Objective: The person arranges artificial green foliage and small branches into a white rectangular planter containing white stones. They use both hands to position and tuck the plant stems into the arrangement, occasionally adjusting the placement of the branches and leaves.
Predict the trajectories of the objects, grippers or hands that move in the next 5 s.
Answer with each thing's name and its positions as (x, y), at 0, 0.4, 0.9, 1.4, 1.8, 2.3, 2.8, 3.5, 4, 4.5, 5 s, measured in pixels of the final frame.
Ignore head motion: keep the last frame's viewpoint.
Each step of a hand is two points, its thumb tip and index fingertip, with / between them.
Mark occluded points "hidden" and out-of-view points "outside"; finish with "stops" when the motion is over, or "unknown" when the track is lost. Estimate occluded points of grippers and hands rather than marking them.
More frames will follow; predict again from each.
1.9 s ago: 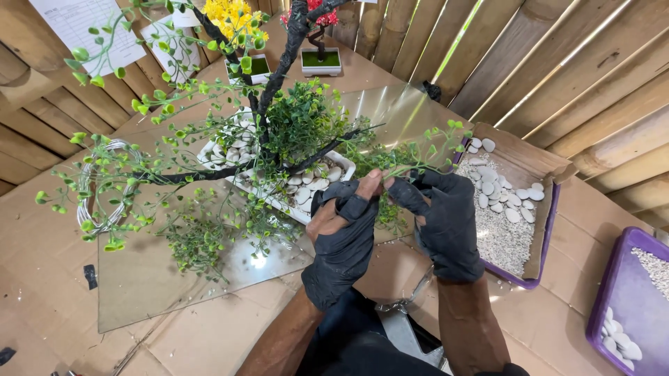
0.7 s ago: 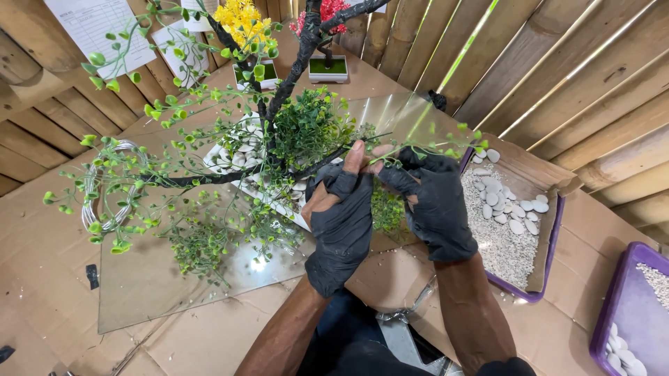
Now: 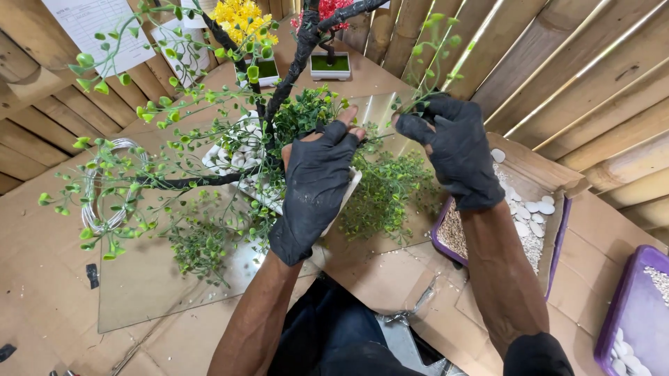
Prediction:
green artificial leaf sprig: (432, 65) (414, 90) (411, 100) (409, 102) (407, 106) (407, 102) (400, 104) (400, 121) stops
left hand: (356, 152)/(351, 117) (364, 141)/(353, 124) (362, 136)/(358, 128) (363, 139)/(355, 133) (359, 146)/(351, 140) (365, 145)/(361, 137) (347, 148)/(356, 138) (295, 237)/(324, 223) (245, 285)/(267, 259) (275, 276)/(275, 261) (262, 278)/(273, 263)
right hand: (392, 120)/(403, 122) (370, 116)/(385, 112) (372, 118)/(386, 116) (372, 126)/(382, 126) (372, 128)/(384, 126) (374, 135)/(382, 140) (373, 137)/(377, 136) (423, 209)/(414, 201) (380, 234)/(392, 253) (371, 235)/(378, 245) (369, 233)/(377, 247)

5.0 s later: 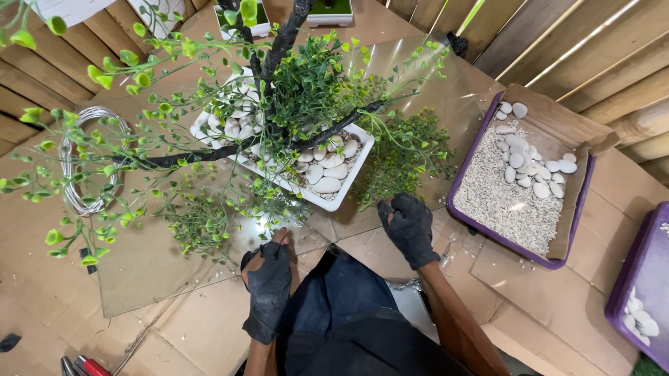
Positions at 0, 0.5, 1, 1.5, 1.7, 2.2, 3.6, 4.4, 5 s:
left hand: (267, 250)/(278, 234) (287, 243)/(285, 231) (284, 249)/(283, 235) (289, 251)/(281, 235) (290, 248)/(285, 234) (281, 250)/(278, 237) (279, 247)/(280, 232) (259, 250)/(283, 231) (263, 255)/(275, 237)
right hand: (381, 200)/(390, 215) (384, 203)/(390, 211) (379, 205)/(390, 224) (380, 206)/(393, 221) (382, 206)/(393, 216) (383, 207)/(398, 228) (385, 206)/(400, 226) (384, 202)/(398, 224) (385, 202)/(394, 201)

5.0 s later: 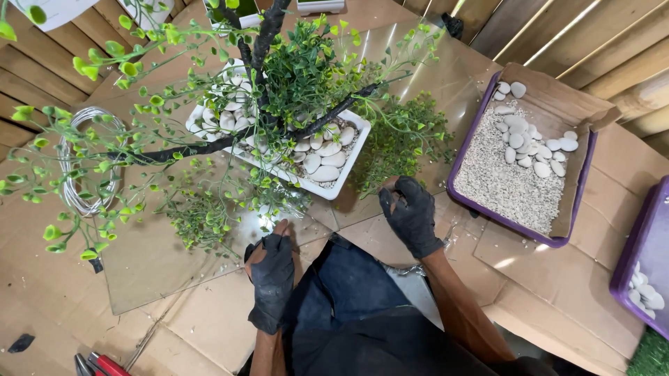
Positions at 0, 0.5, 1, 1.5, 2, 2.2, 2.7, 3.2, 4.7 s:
small bunch of green artificial foliage: (374, 172) (374, 172) (374, 172) (374, 172) (377, 176) (370, 187) (366, 190) (357, 193) (357, 200)
left hand: (263, 247)/(274, 229) (274, 250)/(274, 232) (288, 247)/(280, 231) (298, 241)/(290, 229) (337, 231)/(321, 205) (358, 210)/(334, 192) (340, 214)/(338, 213) (337, 210)/(339, 228) (314, 232)/(321, 219)
right hand: (380, 187)/(390, 186) (373, 181)/(374, 169) (377, 158)/(384, 151) (386, 152)/(391, 136) (394, 167)/(401, 155) (390, 179)/(397, 173) (381, 184)/(387, 174) (381, 177)/(380, 180) (390, 165)/(390, 154)

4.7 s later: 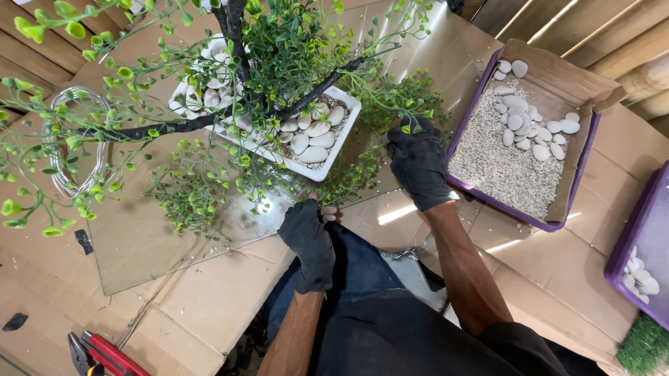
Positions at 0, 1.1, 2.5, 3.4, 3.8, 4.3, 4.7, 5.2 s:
green artificial leaf sprig: hidden (357, 168) (373, 190) (369, 225) (377, 234) (392, 214) (396, 215) (396, 203)
left hand: (307, 213)/(315, 201) (325, 196)/(319, 195) (272, 229)/(286, 203) (340, 229)/(339, 216) (316, 218)/(326, 215) (305, 193)/(320, 192) (310, 187)/(318, 185) (303, 164)/(314, 165)
right hand: (386, 145)/(387, 133) (350, 150)/(360, 135) (382, 169)/(392, 157) (354, 229)/(361, 221) (403, 196)/(381, 197) (359, 196)/(346, 174) (357, 187)/(345, 166) (347, 161)/(336, 144)

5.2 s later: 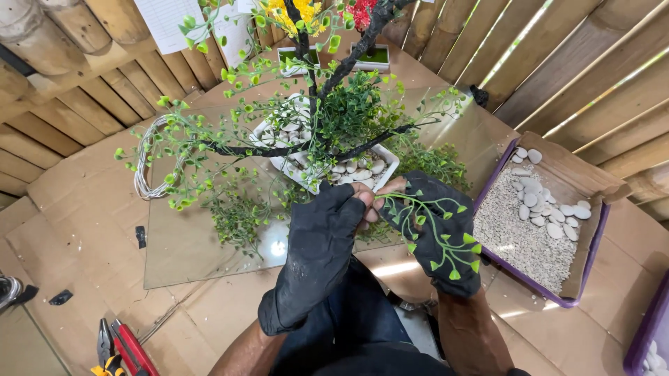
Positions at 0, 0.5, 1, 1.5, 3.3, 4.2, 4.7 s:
green artificial leaf sprig: (432, 227) (431, 215) (443, 131) (416, 93) (415, 85) stops
left hand: (365, 188)/(371, 191) (363, 192)/(360, 186) (341, 106)/(336, 92) (357, 75)/(350, 62) (309, 82)/(341, 62) (295, 99)/(338, 76) (314, 97)/(345, 75)
right hand: (399, 190)/(392, 177) (390, 185)/(383, 175) (389, 111)/(388, 106) (374, 75)/(379, 61) (370, 79)/(390, 76) (386, 111)/(421, 115) (391, 92)/(370, 81)

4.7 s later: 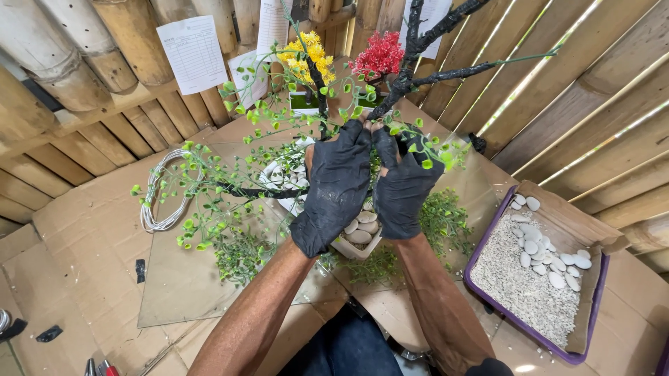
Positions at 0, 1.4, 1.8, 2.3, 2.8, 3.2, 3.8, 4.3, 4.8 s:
green artificial leaf sprig: (422, 140) (419, 183) (419, 183) (419, 183) (419, 183) (419, 183) (419, 183) (419, 183) (408, 184)
left hand: (326, 146)/(355, 128) (352, 302)/(361, 277) (299, 318)/(298, 315) (289, 325)/(283, 313) (290, 315)/(286, 311) (285, 318)/(287, 312) (298, 336)/(297, 316) (268, 316)/(267, 288) (371, 143)/(370, 138)
right hand: (398, 146)/(380, 137) (444, 257)/(437, 250) (422, 271)/(423, 283) (419, 274)/(414, 273) (417, 274)/(412, 270) (414, 272)/(410, 268) (416, 273)/(417, 275) (522, 188)/(520, 190) (398, 116)/(394, 113)

